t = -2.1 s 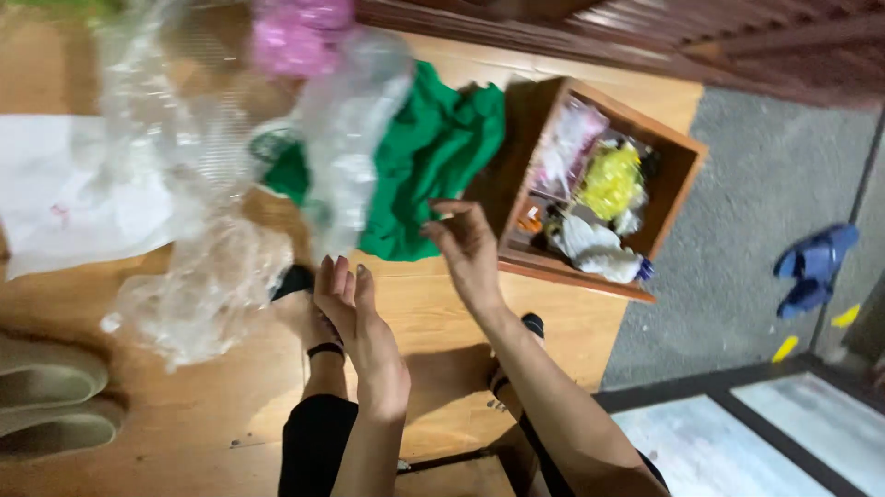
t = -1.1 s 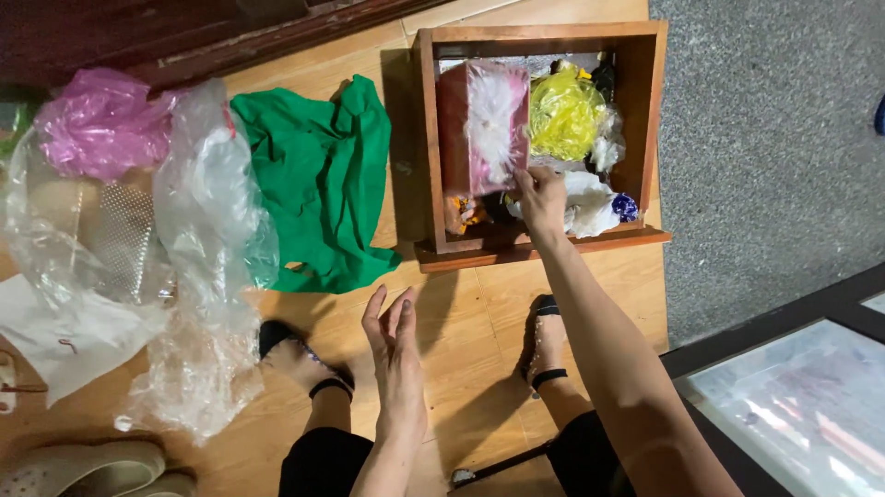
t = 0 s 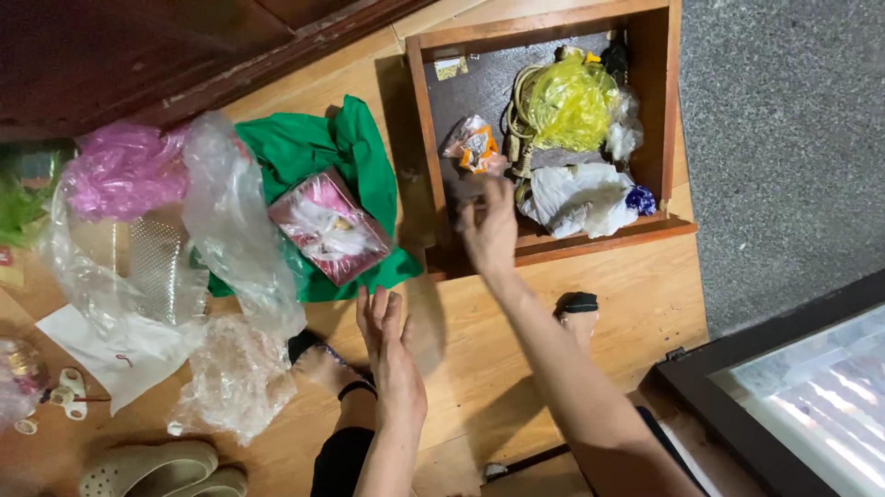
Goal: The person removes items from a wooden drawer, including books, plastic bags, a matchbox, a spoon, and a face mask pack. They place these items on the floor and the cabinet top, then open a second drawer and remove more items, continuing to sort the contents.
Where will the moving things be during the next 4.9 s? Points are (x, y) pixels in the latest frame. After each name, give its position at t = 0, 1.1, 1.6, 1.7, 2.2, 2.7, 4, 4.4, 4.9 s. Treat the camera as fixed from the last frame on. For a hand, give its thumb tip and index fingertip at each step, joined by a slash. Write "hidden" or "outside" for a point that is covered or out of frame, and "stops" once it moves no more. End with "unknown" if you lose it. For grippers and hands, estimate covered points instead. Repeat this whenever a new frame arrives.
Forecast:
orange and white wrapper: (476, 145) (384, 220) (410, 237) stops
yellow plastic bag: (570, 104) (570, 104) (570, 104) (576, 103) (493, 203) (465, 255) (445, 279) (442, 282) (399, 302)
small crumpled clear bag: (624, 127) (624, 127) (624, 127) (624, 127) (624, 127) (624, 127) (562, 100) (552, 135) (561, 121)
small yellow bottle with white cap: (579, 55) (579, 55) (579, 55) (579, 55) (579, 55) (579, 55) (569, 64) (573, 72) (572, 71)
left hand: (391, 307)/(367, 288) (399, 313)/(367, 285) (413, 310)/(384, 284) (424, 306)/(398, 276) (456, 297)/(430, 258) (440, 306)/(427, 277) (418, 335)/(401, 304) (416, 336)/(400, 303) (376, 356)/(361, 325)
right hand: (469, 209)/(472, 180) (512, 150)/(528, 118) (543, 156)/(550, 132) (558, 137)/(567, 121) (500, 270)/(491, 234) (597, 148)/(599, 140) (567, 89)/(576, 65) (554, 113)/(564, 104) (584, 82)/(589, 67)

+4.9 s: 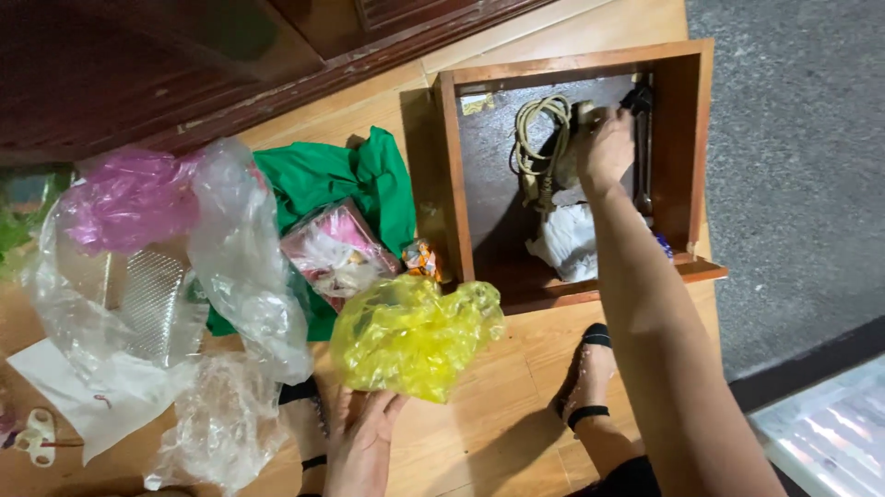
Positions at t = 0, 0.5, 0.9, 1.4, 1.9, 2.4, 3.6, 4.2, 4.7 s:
yellow plastic bag: (413, 335) (368, 317) (287, 370) (158, 486) outside outside (158, 434) (135, 437) (150, 435)
small crumpled clear bag: (571, 160) (473, 244) (320, 311) (109, 446) (79, 444) outside (195, 455) hidden hidden
small yellow bottle with white cap: (585, 115) (503, 182) (335, 231) (107, 356) (74, 356) (158, 424) hidden hidden hidden
pink plastic bag: (130, 200) (130, 200) (130, 200) (130, 200) (130, 200) (130, 200) (130, 200) (130, 200) (222, 291)
left hand: (387, 390)/(371, 356) (365, 366)/(349, 343) (323, 387)/(295, 377) (223, 476)/(200, 481) outside outside outside/(173, 459) (197, 470)/(178, 466) (212, 460)/(210, 462)
right hand: (596, 125)/(601, 112) (515, 205)/(514, 186) (355, 242)/(353, 224) (155, 355)/(160, 335) (100, 348)/(107, 338) (195, 410)/(194, 392) (227, 382)/(240, 356) (186, 275)/(124, 237) (255, 279)/(255, 283)

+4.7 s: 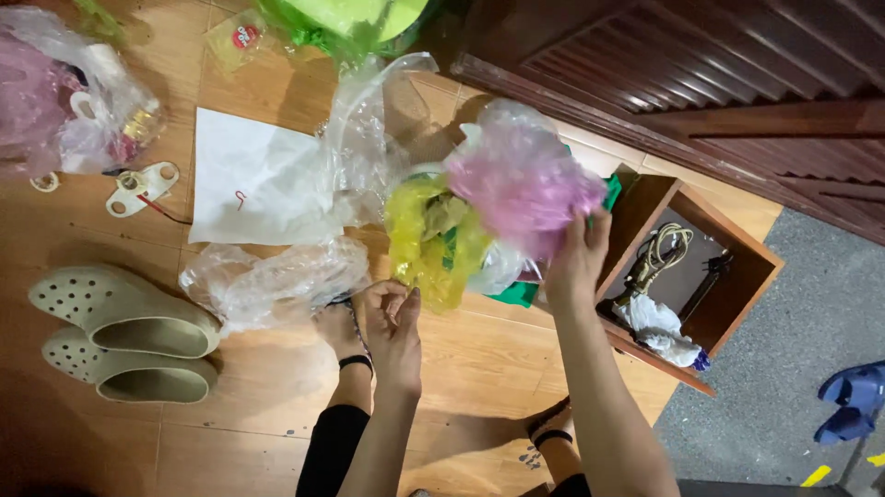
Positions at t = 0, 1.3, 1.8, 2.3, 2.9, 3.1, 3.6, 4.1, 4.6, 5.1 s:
yellow plastic bag: (434, 240) (414, 229) (538, 232) (450, 314) (479, 294) (529, 302) (544, 308) (546, 321) hidden hidden
pink plastic bag: (526, 186) (284, 296) (371, 271) (432, 260) (460, 285) (501, 295) (519, 300) (519, 304) (454, 238) (463, 261)
white and blue plastic bag: (660, 330) (660, 330) (660, 330) (660, 330) (660, 330) (660, 330) (641, 350) (699, 339) (498, 278) (471, 267)
left hand: (416, 290)/(403, 290) (261, 310)/(250, 302) (378, 275)/(367, 268) (399, 320)/(403, 283) (419, 300)/(426, 290) (470, 313)/(474, 290) (521, 316)/(512, 283) (528, 321)/(520, 284) (452, 304)/(452, 285) (500, 322)/(505, 294)
right hand: (574, 202)/(576, 205) (444, 203)/(430, 186) (531, 272)/(533, 243) (470, 279)/(457, 255) (505, 312)/(495, 288) (520, 341)/(539, 298) (665, 388)/(664, 373) (714, 371)/(711, 361) (498, 349)/(515, 293) (450, 278)/(453, 259)

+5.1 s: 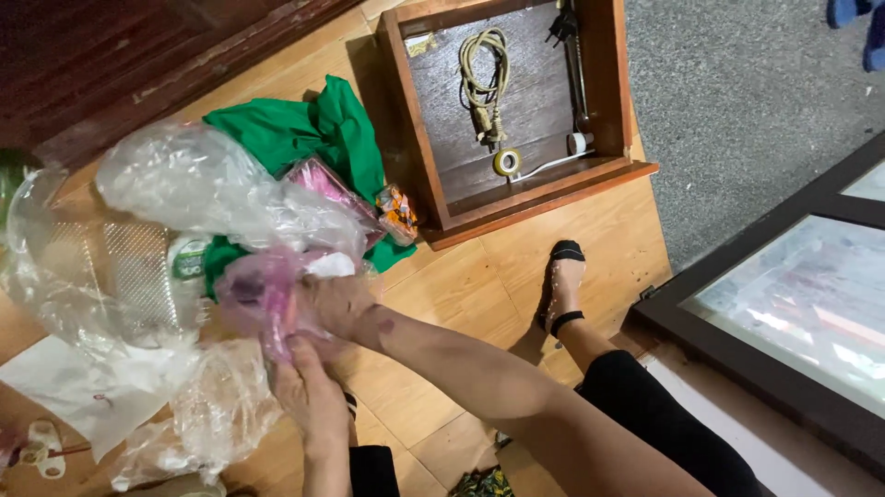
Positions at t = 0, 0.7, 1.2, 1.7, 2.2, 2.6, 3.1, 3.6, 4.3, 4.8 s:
yellow plastic bag: hidden (427, 236) (412, 242) (426, 229) (408, 231) (428, 242) (432, 239) (410, 278) (411, 253) (506, 253)
pink plastic bag: (281, 295) (360, 284) (365, 268) (384, 249) (360, 251) (380, 240) (383, 233) (353, 247) (357, 253) (428, 277)
white and blue plastic bag: (329, 268) (354, 256) (369, 257) (388, 240) (370, 256) (385, 250) (394, 242) (371, 260) (356, 259) (436, 270)
white toothbrush: (549, 166) (549, 166) (542, 160) (536, 154) (496, 205) (451, 262) (455, 257) (430, 267) (424, 270) (531, 296)
long metal spoon: (578, 86) (578, 86) (578, 86) (578, 86) (578, 86) (578, 86) (572, 86) (599, 72) (559, 110) (740, 244)
black plug adapter: (563, 26) (563, 26) (563, 26) (563, 26) (563, 26) (563, 26) (563, 26) (563, 26) (540, 69) (450, 104)
left hand: (299, 346)/(295, 309) (279, 344)/(295, 310) (290, 329)/(326, 287) (323, 294)/(357, 255) (273, 305)/(305, 258) (312, 284)/(344, 240) (327, 267)/(352, 230) (262, 290)/(293, 248) (256, 287)/(277, 248) (313, 333)/(365, 316)
right hand: (310, 304)/(299, 285) (369, 312)/(323, 272) (536, 165)/(529, 157) (541, 172)/(548, 154) (440, 237)/(431, 230) (571, 144)/(582, 139) (538, 165)/(546, 141) (427, 221)/(422, 208) (537, 162)/(534, 162) (650, 318)/(642, 301)

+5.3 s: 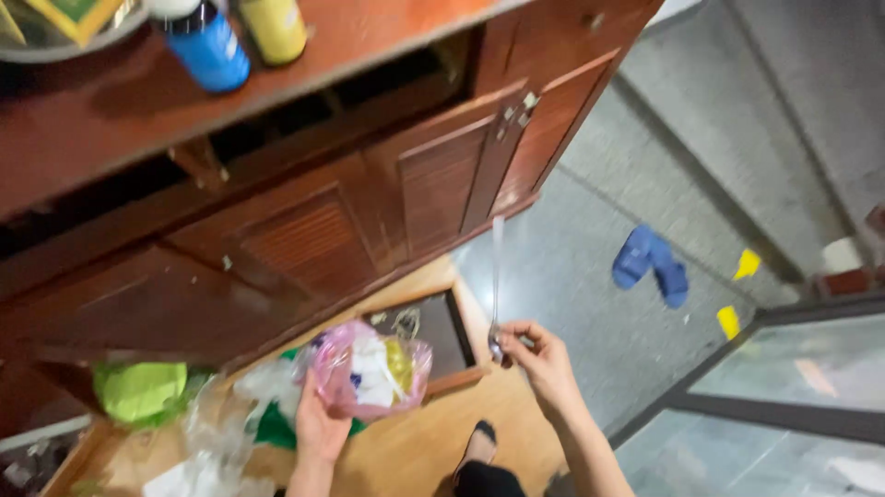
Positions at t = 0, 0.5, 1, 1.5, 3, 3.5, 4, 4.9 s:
yellow plastic bag: (398, 364) (436, 352) (437, 353) (405, 364) (391, 368) (376, 365) (336, 415) outside
pink plastic bag: (368, 370) (398, 357) (407, 364) (374, 398) (384, 435) (382, 414) (370, 430) outside
white and blue plastic bag: (371, 373) (396, 360) (410, 362) (379, 379) (373, 393) (364, 389) (318, 437) outside
white toothbrush: hidden hidden hidden (397, 371) (384, 377) (371, 377) hidden hidden
long metal spoon: (496, 293) outside hidden hidden hidden hidden hidden hidden
small yellow tape roll: (432, 326) (432, 326) (432, 326) (432, 326) (429, 318) (420, 339) (412, 361) (412, 361)
left hand: (310, 374)/(330, 366) (324, 365)/(353, 354) (350, 371)/(365, 359) (320, 393)/(337, 381) (312, 428)/(333, 413) (307, 432)/(324, 422) (270, 471)/(272, 467) outside
right hand: (504, 340)/(498, 335) (561, 43)/(557, 39) (531, 181)/(525, 174) (486, 338)/(485, 334) (421, 323)/(431, 302) (373, 337)/(377, 325) (353, 398)/(351, 396) (335, 471)/(332, 457)

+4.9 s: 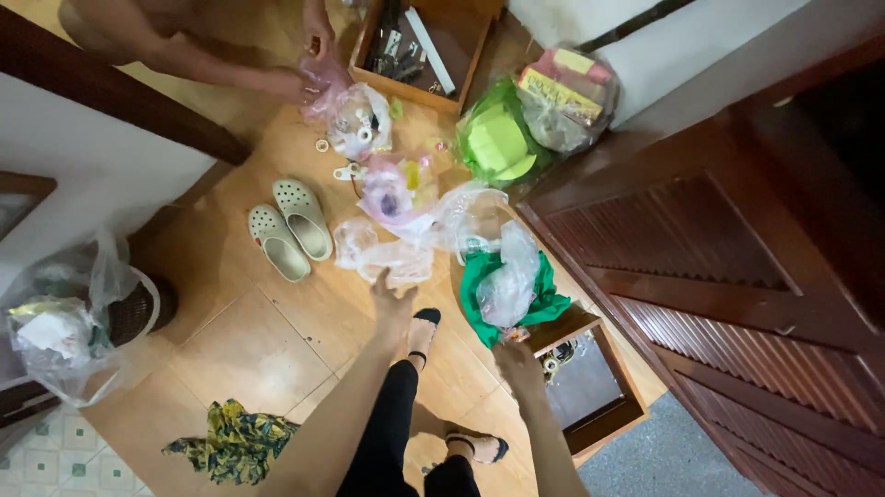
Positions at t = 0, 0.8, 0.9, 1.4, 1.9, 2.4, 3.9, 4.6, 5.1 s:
left hand: (418, 289)/(387, 267) (523, 370)/(510, 334) (532, 386)/(531, 343) (611, 428)/(609, 383) outside outside outside outside outside
right hand: (499, 353)/(505, 339) (589, 412)/(582, 394) (601, 424)/(596, 403) outside outside outside outside outside outside

